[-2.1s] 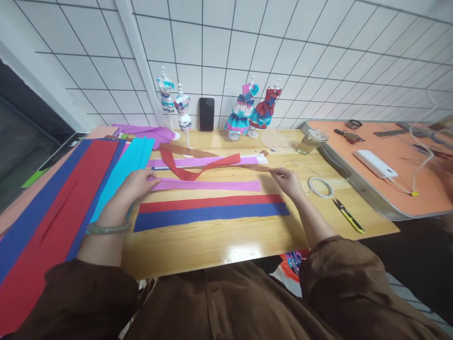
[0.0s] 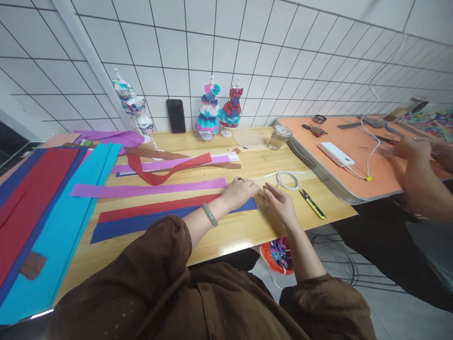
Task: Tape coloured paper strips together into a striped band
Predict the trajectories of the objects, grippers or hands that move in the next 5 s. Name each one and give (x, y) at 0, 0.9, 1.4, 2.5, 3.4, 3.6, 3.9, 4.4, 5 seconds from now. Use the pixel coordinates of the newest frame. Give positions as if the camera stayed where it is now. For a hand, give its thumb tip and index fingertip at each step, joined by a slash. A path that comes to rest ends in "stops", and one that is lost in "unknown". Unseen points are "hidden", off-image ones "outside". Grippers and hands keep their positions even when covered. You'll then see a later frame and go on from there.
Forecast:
white double-sided tape strip trailing from its roll: (265, 179) (285, 193) (224, 170) (142, 275) (154, 251) (151, 254) (152, 255) (154, 263) (172, 247)
left hand: (254, 191)/(256, 191) (262, 218)/(276, 212) (253, 249)/(262, 244) (135, 267)/(153, 265) (122, 256)/(132, 256) (118, 256)/(130, 256) (113, 257)/(131, 248) (69, 277)/(92, 255) (59, 296)/(76, 271)
right hand: (266, 191)/(265, 185) (309, 151)/(309, 148) (238, 175)/(227, 168) (181, 263)/(165, 259) (199, 244)/(189, 239) (201, 245)/(185, 242) (205, 246)/(184, 240) (194, 260)/(184, 239) (265, 200)/(259, 195)

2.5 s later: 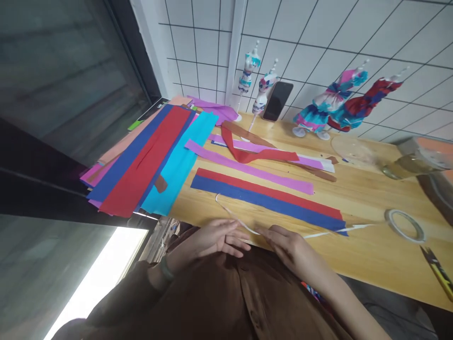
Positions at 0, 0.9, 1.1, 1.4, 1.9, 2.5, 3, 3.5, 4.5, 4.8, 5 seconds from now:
white double-sided tape strip trailing from its roll: (258, 233) (271, 222) (271, 223) (273, 224) (266, 232) (263, 224) (263, 220) (251, 213) (264, 215) stops
left hand: (237, 222)/(244, 228) (230, 208)/(230, 212) (225, 206)/(227, 211) (220, 205)/(225, 205) (204, 204)/(205, 195) (195, 213)/(193, 200) (205, 209)/(200, 200) unknown
right hand: (271, 241)/(253, 229) (289, 235)/(276, 224) (293, 237)/(278, 225) (298, 240)/(284, 224) (276, 245)/(278, 223) (364, 230)/(353, 220) (375, 234)/(374, 231) (377, 240)/(372, 237) (375, 239)/(369, 232) (382, 238)/(383, 227) (381, 235)/(380, 230)

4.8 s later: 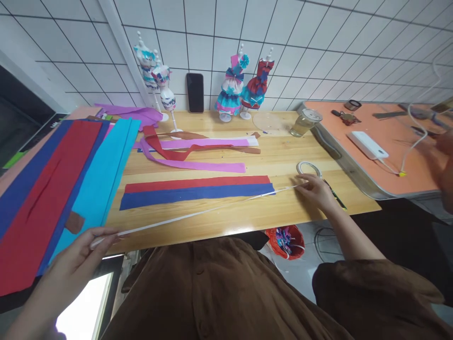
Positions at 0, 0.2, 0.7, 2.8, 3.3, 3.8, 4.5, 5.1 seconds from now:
white double-sided tape strip trailing from its roll: (202, 212) (201, 212) (209, 209) (207, 213) (217, 222) (192, 235) (104, 268) (192, 244)
left hand: (113, 237)/(115, 230) (108, 240)/(109, 236) (102, 243)/(102, 236) (76, 254)/(76, 244) unknown
right hand: (296, 187)/(296, 178) (295, 185)/(295, 181) (297, 183)/(294, 179) (299, 187)/(296, 188) (292, 189)/(294, 183) (272, 176)/(268, 172) (101, 267)/(117, 275) (131, 234)/(143, 242)

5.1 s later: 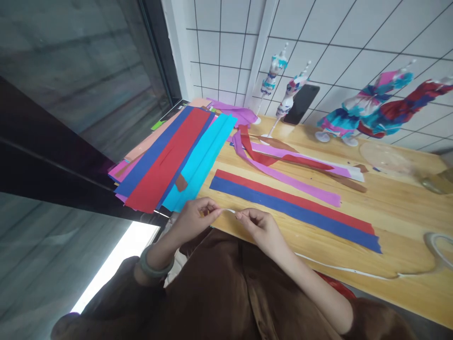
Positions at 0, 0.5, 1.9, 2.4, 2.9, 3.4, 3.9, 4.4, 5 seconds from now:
white double-sided tape strip trailing from its roll: (301, 256) (300, 247) (294, 237) (239, 211) (239, 215) (241, 209) (244, 205) (247, 197) (249, 198)
left hand: (222, 211)/(219, 212) (235, 188)/(242, 179) (226, 199)/(226, 203) (216, 205)/(213, 209) (201, 201)/(198, 205) (204, 196)/(202, 200) (206, 188)/(206, 192) (211, 185)/(209, 188) (213, 185)/(212, 188)
right hand: (238, 214)/(237, 225) (238, 215)/(244, 229) (244, 201)/(246, 212) (247, 203)/(239, 209) (261, 220)/(260, 228) (269, 221)/(268, 224) (272, 213)/(268, 216) (277, 207)/(277, 212) (278, 205)/(278, 212)

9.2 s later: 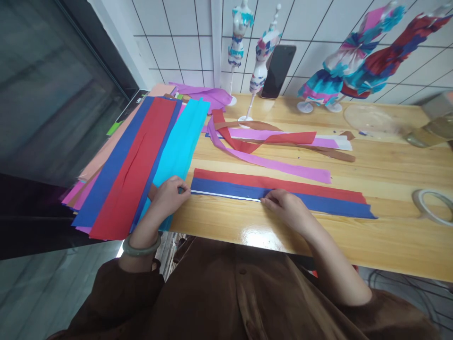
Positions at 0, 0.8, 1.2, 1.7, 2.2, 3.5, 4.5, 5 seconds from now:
white double-sided tape strip trailing from its roll: (237, 197) (238, 197) (237, 198) (237, 198) (238, 197) (260, 199) (272, 202) (272, 201)
left hand: (189, 189)/(188, 193) (189, 188)/(187, 192) (189, 188)/(187, 192) (188, 189)/(187, 192) (184, 191)/(192, 182) (260, 214)/(259, 198) stops
right hand: (266, 200)/(268, 207) (265, 200)/(268, 207) (264, 199)/(267, 207) (264, 199)/(268, 207) (265, 199)/(267, 206) (265, 198)/(266, 203) (319, 216)/(313, 210) (339, 220)/(332, 215)

